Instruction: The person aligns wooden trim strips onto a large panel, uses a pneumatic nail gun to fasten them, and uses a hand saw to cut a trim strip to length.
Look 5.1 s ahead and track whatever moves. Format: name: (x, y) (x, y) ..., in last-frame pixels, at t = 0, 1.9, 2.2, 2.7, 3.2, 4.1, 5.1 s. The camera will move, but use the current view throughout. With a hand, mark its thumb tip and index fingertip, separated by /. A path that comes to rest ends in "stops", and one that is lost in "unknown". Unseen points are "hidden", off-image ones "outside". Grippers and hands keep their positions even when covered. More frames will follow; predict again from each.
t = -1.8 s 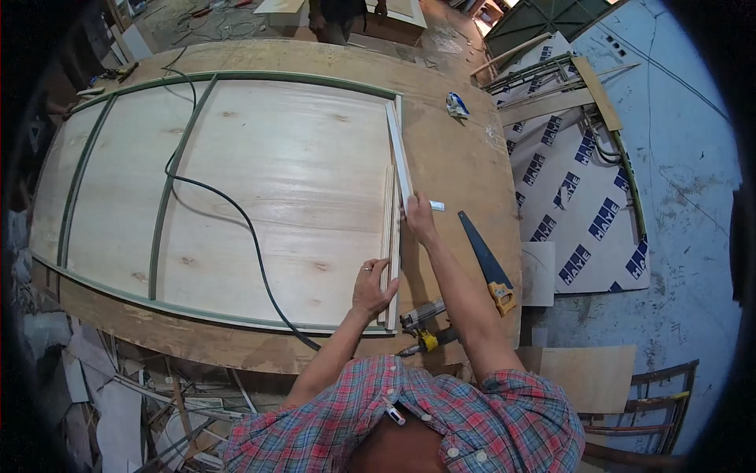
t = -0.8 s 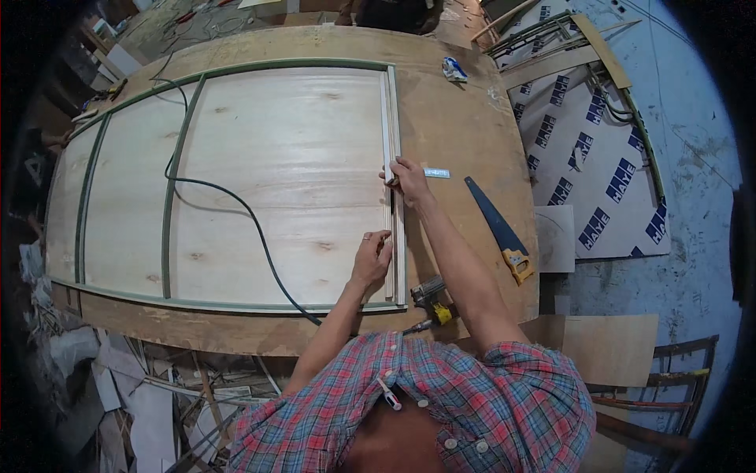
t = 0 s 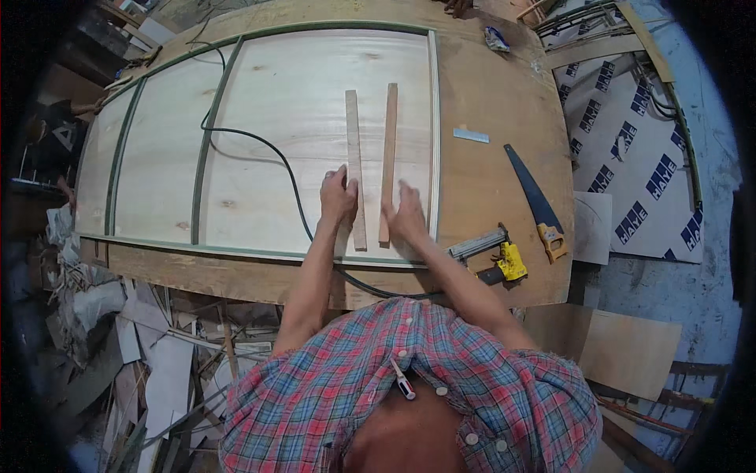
short white-faced wooden strip: (389, 166) (410, 192) (442, 231) (493, 252) (374, 189) (370, 75) (388, 51)
short plain wooden strip: (356, 169) (371, 173) stops
left hand: (354, 177)/(345, 164) (379, 213)/(364, 191) (425, 239)/(429, 203) (486, 253)/(482, 236) (385, 185)/(364, 186) (375, 71)/(363, 74) (393, 47)/(377, 46)
right hand: (383, 202)/(399, 179) (407, 216)/(403, 218) (457, 251)/(442, 256) (525, 264)/(523, 250) (556, 228)/(563, 214) (522, 207)/(527, 203) (525, 206)/(528, 206)

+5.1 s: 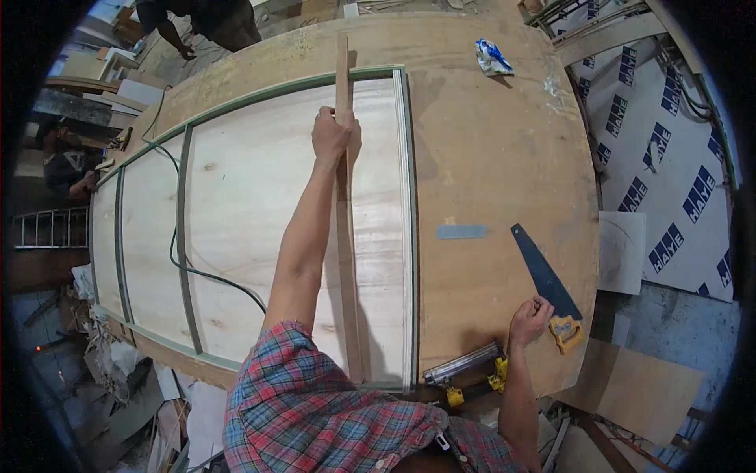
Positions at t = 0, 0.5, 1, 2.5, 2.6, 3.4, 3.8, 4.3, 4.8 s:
hand saw with yellow handle: (548, 286) (548, 286) (548, 286) (606, 386) (603, 381) (598, 380) (593, 385) (598, 389) (603, 366)
short white-faced wooden strip: (343, 118) (335, 117) (257, 113) (561, 354) (554, 360) (567, 343) stops
left hand: (349, 108)/(332, 108) (335, 73)/(335, 82) (224, 99)/(243, 75) (587, 347)/(577, 339) (587, 349)/(579, 340) (586, 337)/(582, 331) stops
right hand: (533, 299)/(537, 297) (531, 300)/(535, 299) (528, 298)/(535, 294) (599, 418)/(601, 411) (597, 412)/(602, 405) (594, 405)/(602, 392) (582, 413)/(593, 401) (592, 414)/(603, 402) (599, 396)/(606, 383)

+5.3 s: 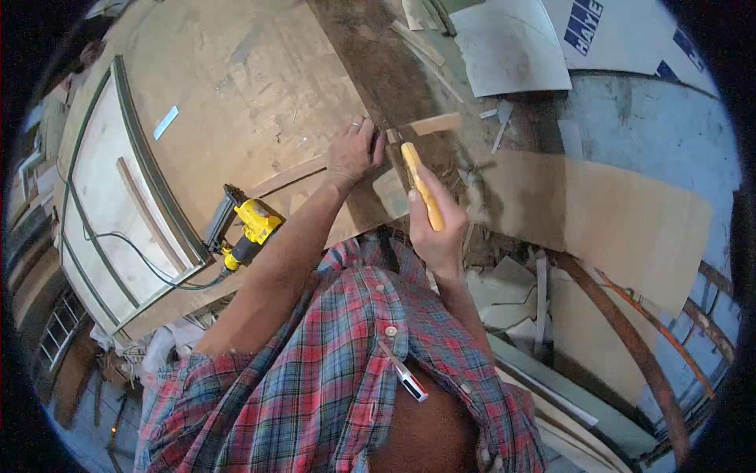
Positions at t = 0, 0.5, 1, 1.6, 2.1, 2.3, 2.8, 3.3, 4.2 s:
hand saw with yellow handle: (406, 149) (397, 164) (401, 175) (417, 203) (412, 189) (389, 148) (398, 155) (385, 135) (383, 128)
left hand: (381, 131)/(370, 127) (384, 132)/(372, 122) (383, 135)/(372, 122) (380, 133)/(369, 120) (379, 129)/(368, 119) (379, 126)/(369, 118) (369, 137)/(364, 127) (374, 146)/(369, 128) (374, 136)/(366, 122)
right hand: (420, 201)/(428, 174) (409, 213)/(415, 186) (412, 227)/(420, 199) (415, 244)/(425, 217) (416, 234)/(421, 207) (397, 189)/(400, 165) (411, 206)/(414, 182) (404, 180)/(399, 166) (393, 177)/(389, 167)

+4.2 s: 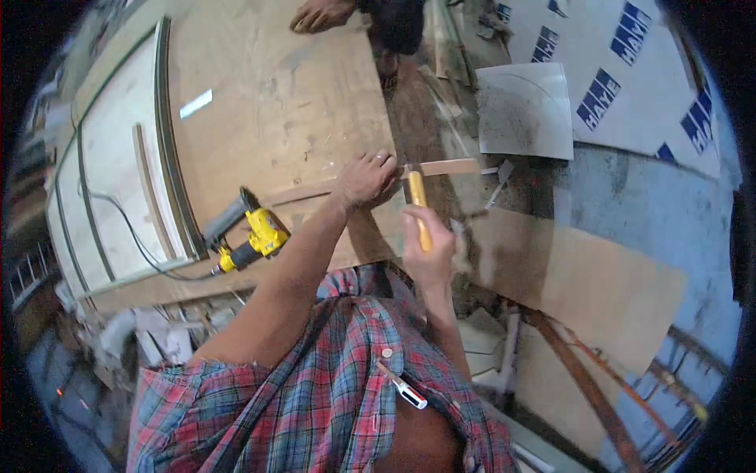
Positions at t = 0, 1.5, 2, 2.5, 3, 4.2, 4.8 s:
hand saw with yellow handle: (413, 175) (414, 158) (425, 175) (413, 183) (414, 179) (434, 203) (412, 152)
short white-faced wooden strip: (366, 180) (368, 183) (374, 180) (368, 177) (360, 163) (368, 168) (365, 168)
left hand: (394, 177)/(389, 162) (394, 175)/(387, 163) (396, 171)/(388, 161) (395, 169)/(389, 157) (382, 163)/(380, 150) (385, 166)/(384, 147) (391, 169)/(388, 155)
right hand: (413, 221)/(411, 211) (427, 195)/(434, 171) (435, 217)/(446, 190) (422, 229)/(434, 204) (420, 231)/(433, 208) (438, 235)/(449, 207) (423, 193)/(433, 166)

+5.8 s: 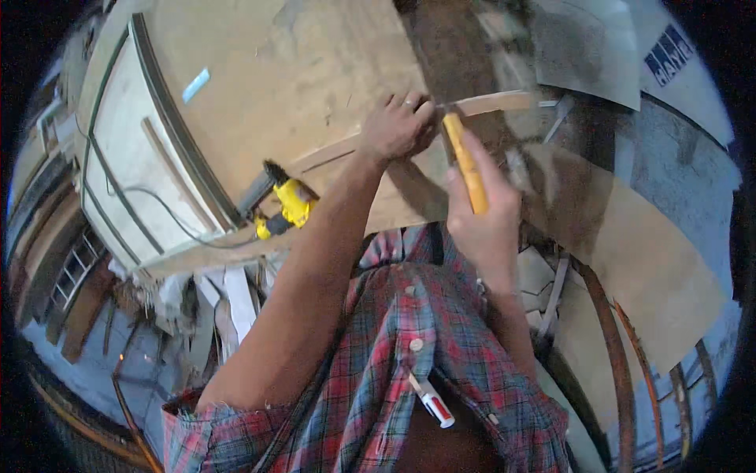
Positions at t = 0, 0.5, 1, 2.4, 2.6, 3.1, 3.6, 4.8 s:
hand saw with yellow handle: (451, 123) (490, 232) (509, 188) (390, 133) (370, 128) (358, 133) stops
short white-faced wooden strip: (404, 125) (401, 121) (370, 139) (226, 262) (213, 264) (194, 235) (194, 214) (163, 182)
left hand: (430, 125)/(427, 109) (421, 115)/(420, 99) (426, 117)/(420, 98) (172, 247)/(178, 223) (169, 253)/(181, 237) (146, 218)/(156, 204) (155, 189)/(167, 173) (178, 187)/(155, 185)
right hand: (459, 179)/(470, 141) (486, 283)/(512, 246) (517, 195)/(522, 183) (382, 209)/(387, 194) (351, 200)/(349, 187) (262, 193)/(254, 167) (213, 226)/(213, 206) (204, 218)/(209, 207)

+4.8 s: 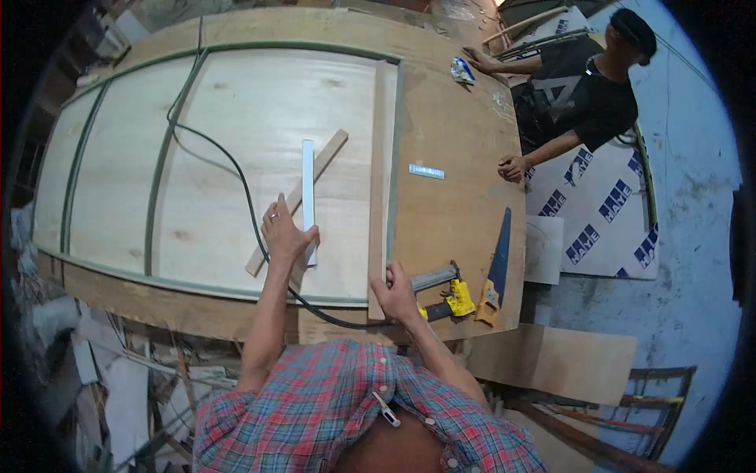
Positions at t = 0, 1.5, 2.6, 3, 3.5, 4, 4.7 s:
short white-faced wooden strip: (308, 201) (270, 171) stops
long wooden trim strip: (379, 189) (326, 188) (315, 184) (313, 197) (343, 170) (428, 159) (462, 188)
yellow pneumatic nail gun: (443, 296) (427, 291) (431, 292) stops
left hand: (310, 223)/(279, 193) (381, 285)/(368, 279) (329, 266)/(312, 259) (329, 268)/(325, 265) (346, 256)/(342, 260) (402, 259)/(396, 260) (424, 250)/(409, 244)
right hand: (372, 275)/(380, 268) (438, 301)/(436, 301) (442, 302)/(436, 307) stops

